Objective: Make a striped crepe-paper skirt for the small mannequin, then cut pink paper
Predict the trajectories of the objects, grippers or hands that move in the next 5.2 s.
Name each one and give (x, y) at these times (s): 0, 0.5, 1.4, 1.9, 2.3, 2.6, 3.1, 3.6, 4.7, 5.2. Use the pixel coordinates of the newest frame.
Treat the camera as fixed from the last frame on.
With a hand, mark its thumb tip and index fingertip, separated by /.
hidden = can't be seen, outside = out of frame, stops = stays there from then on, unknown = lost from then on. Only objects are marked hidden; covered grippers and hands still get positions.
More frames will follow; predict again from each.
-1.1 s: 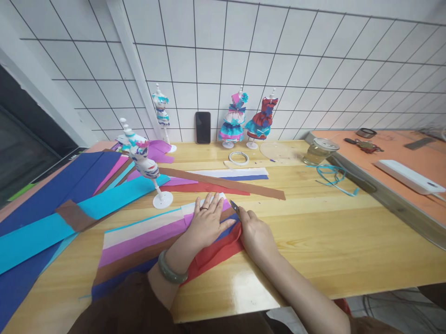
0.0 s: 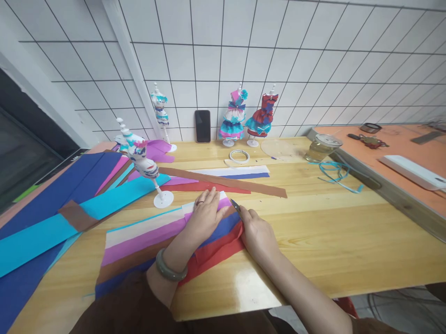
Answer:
yellow and black thread snips: (237, 208) (237, 208) (236, 219) (247, 225) (246, 229) (245, 229) (252, 233) (251, 231) (246, 229) (243, 227)
small striped crepe-paper piece: (218, 227) (211, 226) (208, 232) (209, 228) (209, 230) stops
left hand: (226, 207)/(220, 192) (213, 194)/(211, 190) (217, 200)/(211, 202) (209, 195)/(204, 198) (207, 199)/(201, 201) stops
right hand: (246, 221)/(239, 208) (251, 226)/(240, 208) (239, 232)/(237, 213) (249, 235)/(243, 216) (251, 231)/(237, 226) (250, 228)/(240, 227) (257, 233)/(247, 231) (257, 232)/(248, 231) (248, 226)/(241, 226) (243, 221)/(238, 222)

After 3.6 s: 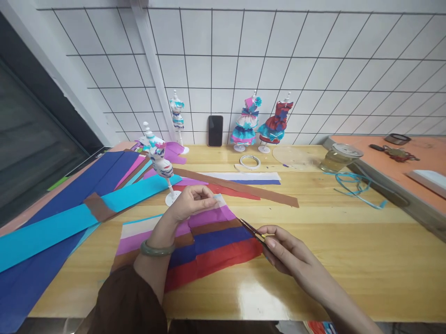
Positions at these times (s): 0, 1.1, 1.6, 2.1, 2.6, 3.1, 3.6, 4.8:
yellow and black thread snips: (260, 237) (255, 234) (252, 231) (244, 225) stops
small striped crepe-paper piece: (219, 231) (216, 231) (216, 232) (212, 232) stops
right hand: (267, 238)/(257, 236) (257, 231)/(250, 231) (253, 225)/(247, 226) (244, 220)/(236, 219) (245, 216)/(246, 240) stops

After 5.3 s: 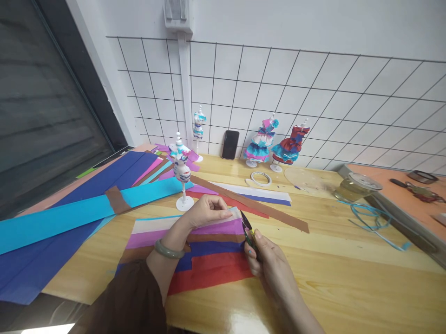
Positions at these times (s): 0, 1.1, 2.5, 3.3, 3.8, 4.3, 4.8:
yellow and black thread snips: (250, 237) (250, 234) (282, 229) hidden hidden hidden hidden
small striped crepe-paper piece: (218, 241) (219, 243) (227, 237) (251, 210) (259, 209) (253, 208) (254, 206)
left hand: (233, 215)/(225, 215) (234, 218)/(227, 218) (236, 208)/(235, 210) (239, 208)/(235, 194) (246, 228)/(241, 228) (241, 221)/(245, 218) (236, 216)/(238, 216)
right hand: (255, 229)/(252, 255) (254, 228)/(254, 253) (281, 232)/(280, 221) (271, 206)/(266, 203) (285, 198)/(276, 195) (279, 201)/(276, 199) (284, 212)/(280, 190)

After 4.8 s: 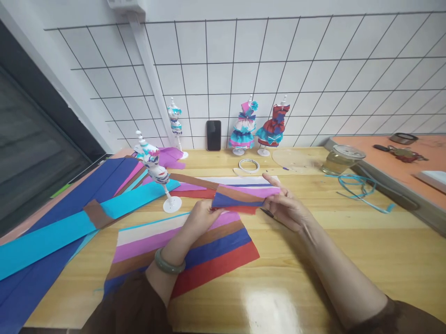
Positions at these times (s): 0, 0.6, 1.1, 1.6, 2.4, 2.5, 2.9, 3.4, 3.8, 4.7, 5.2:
small striped crepe-paper piece: (240, 197) (224, 241) (228, 241) (247, 312) (241, 294) (241, 291) (240, 290) (241, 290) (240, 291) (238, 284) (239, 284)
large striped crepe-paper sheet: (191, 248) (191, 248) (191, 248) (191, 248) (184, 242) (182, 241) (179, 245) (180, 243) (178, 240) (175, 230) (175, 230)
left hand: (224, 209)/(226, 209) (216, 205)/(228, 207) (224, 204)/(222, 188) (225, 202)/(224, 194) (210, 205)/(209, 206) (209, 205)/(208, 204) (186, 221)/(179, 222) (169, 230)/(158, 236) (164, 218)/(162, 221) (207, 245)/(206, 243) (211, 252)/(210, 257)
right hand: (268, 198)/(264, 175) (249, 211)/(242, 203) (250, 228)/(250, 224) (250, 268)/(240, 258) (244, 254)/(234, 254) (244, 252)/(233, 251) (241, 251)/(234, 250) (239, 251)/(236, 254) (239, 250)/(233, 251) (234, 244)/(235, 247) (237, 247)/(237, 247)

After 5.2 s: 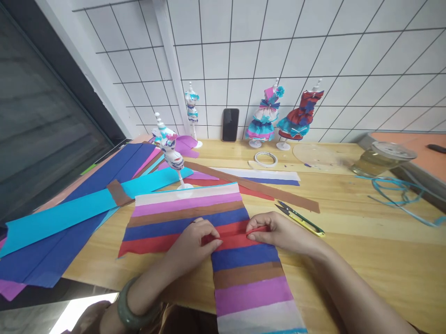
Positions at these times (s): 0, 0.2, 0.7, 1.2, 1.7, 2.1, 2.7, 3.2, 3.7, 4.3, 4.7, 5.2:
small striped crepe-paper piece: (248, 275) (246, 274) (241, 226) (226, 223) (247, 324) (249, 291) (246, 285) (239, 275) stops
left hand: (221, 241)/(219, 245) (221, 241)/(218, 246) (225, 244)/(229, 234) (202, 211)/(204, 206) (247, 299)/(256, 295) (245, 253)/(243, 252) (233, 259)/(230, 252) (213, 243)/(210, 246) (213, 246)/(209, 244) (211, 242)/(209, 237) stops
right hand: (248, 239)/(248, 239) (249, 238)/(248, 239) (261, 202)/(260, 203) (263, 228)/(258, 224) (263, 236)/(250, 238) (251, 244)/(251, 247) (249, 233)/(256, 239) (248, 234)/(254, 240) (254, 242)/(264, 248) (254, 235)/(260, 242) stops

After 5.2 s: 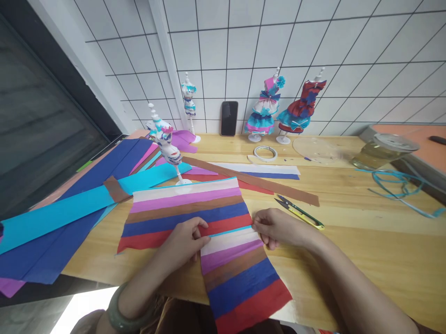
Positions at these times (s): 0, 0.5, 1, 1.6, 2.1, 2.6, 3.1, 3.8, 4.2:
left hand: (210, 237)/(208, 230) (209, 239)/(208, 233) (208, 240)/(206, 243) (207, 236)/(204, 242) (208, 234)/(205, 239) (209, 235)/(203, 237) stops

